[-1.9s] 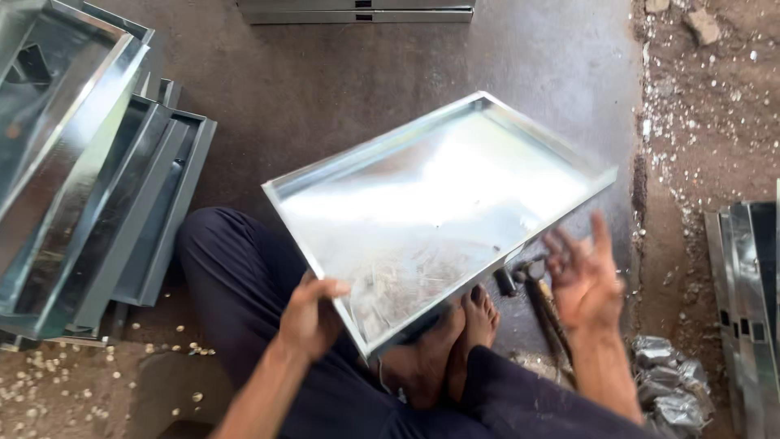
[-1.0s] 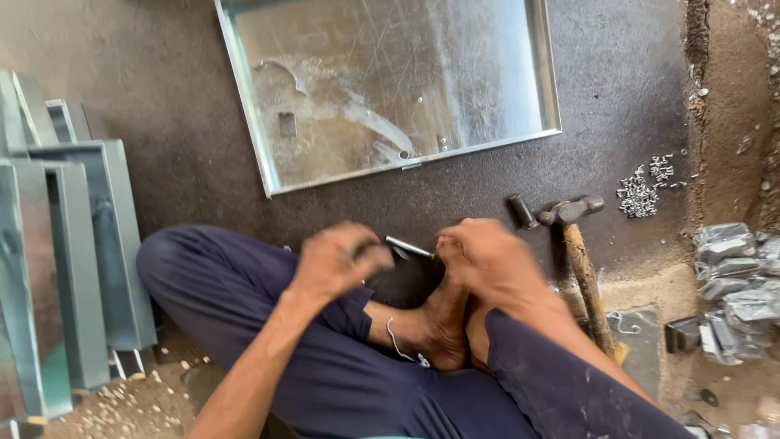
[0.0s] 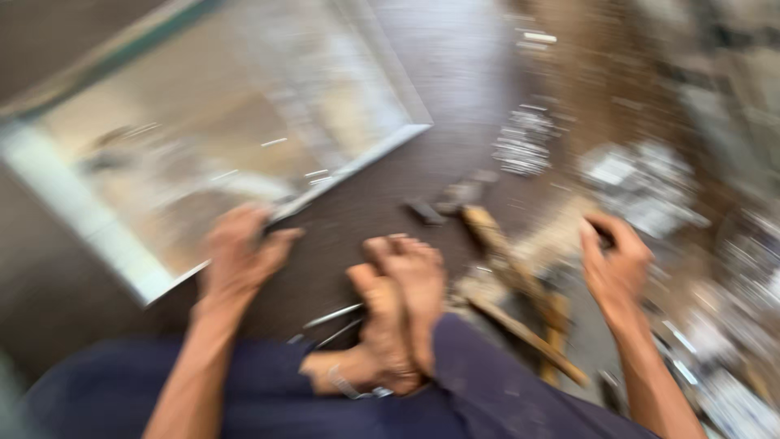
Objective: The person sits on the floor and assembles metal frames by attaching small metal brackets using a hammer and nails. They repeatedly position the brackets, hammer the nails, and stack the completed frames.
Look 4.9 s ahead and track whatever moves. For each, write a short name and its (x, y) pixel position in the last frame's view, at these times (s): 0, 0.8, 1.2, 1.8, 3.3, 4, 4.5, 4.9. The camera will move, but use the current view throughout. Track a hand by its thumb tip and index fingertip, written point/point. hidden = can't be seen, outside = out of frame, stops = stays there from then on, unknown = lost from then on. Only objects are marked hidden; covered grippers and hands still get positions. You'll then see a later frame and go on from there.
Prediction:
shallow galvanized metal tray: (219, 128) (219, 128) (233, 88) (313, 152) (203, 138) stops
ball-peen hammer with wooden handle: (497, 246) (496, 241) (538, 228) (300, 109) (453, 247) stops
small grey metal lock: hidden hidden hidden hidden (674, 243) (470, 268) (437, 262) (441, 268)
clear plastic wrapper: hidden hidden hidden hidden (660, 239) (466, 266) (441, 257) (443, 262)
left hand: (281, 233)/(260, 217) (281, 282)/(285, 252) (226, 178)/(175, 140) (282, 151)/(224, 60) (438, 259)/(441, 242) (407, 299)/(405, 284) (420, 297)/(416, 287) (419, 291)/(410, 273)
right hand: (569, 216)/(573, 206) (505, 268)/(522, 248) (544, 283)/(540, 256) (346, 153)/(350, 119) (680, 241)/(689, 231) (490, 257)/(482, 244) (469, 259)/(467, 247) (469, 262)/(461, 250)

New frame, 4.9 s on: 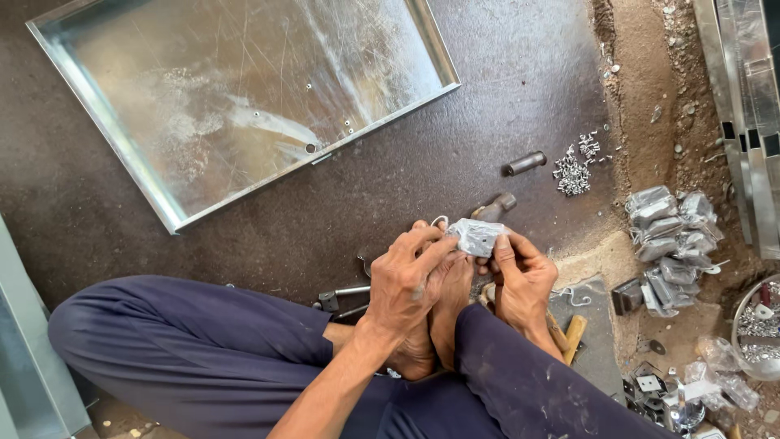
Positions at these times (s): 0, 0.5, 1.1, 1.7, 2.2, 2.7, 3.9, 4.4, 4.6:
small grey metal lock: (478, 238) (465, 240) (419, 245) (380, 316) (363, 278) (351, 250) (413, 274) (375, 272) (355, 217)
clear plastic wrapper: (474, 237) (461, 240) (448, 250) (496, 287) (534, 316) (709, 282) stops
small silver key: hidden hidden hidden hidden hidden hidden (430, 281) (398, 274) (428, 227)
left hand: (458, 255)/(454, 234) (449, 266)/(434, 247) (383, 218)/(427, 218) (427, 350)/(385, 302) outside (335, 256)/(353, 232) (413, 302)/(410, 254) (383, 268)/(384, 258) (373, 227)/(349, 205)
right hand: (503, 237)/(495, 226) (488, 235)/(487, 224) (497, 268)/(493, 257) (403, 301)/(397, 289) (534, 202)/(534, 187) (505, 193)/(506, 163) (448, 284)/(446, 272) (422, 285)/(419, 274) (449, 240)/(459, 236)

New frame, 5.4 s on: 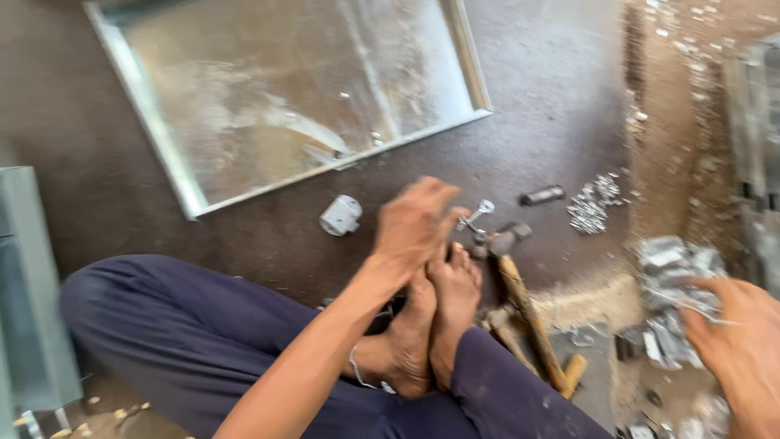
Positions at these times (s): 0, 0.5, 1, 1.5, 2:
small grey metal lock: (340, 216) (323, 146) (348, 151) stops
piece of white string: (692, 307) (592, 262) stops
left hand: (457, 212)/(447, 192) (340, 160)/(325, 122) (354, 179)/(343, 135) (351, 180)/(345, 138) (354, 185)/(345, 138)
right hand: (673, 289)/(681, 267) (490, 258)/(496, 235) (418, 263)/(412, 247) (394, 259)/(393, 244) (398, 243)/(397, 231)

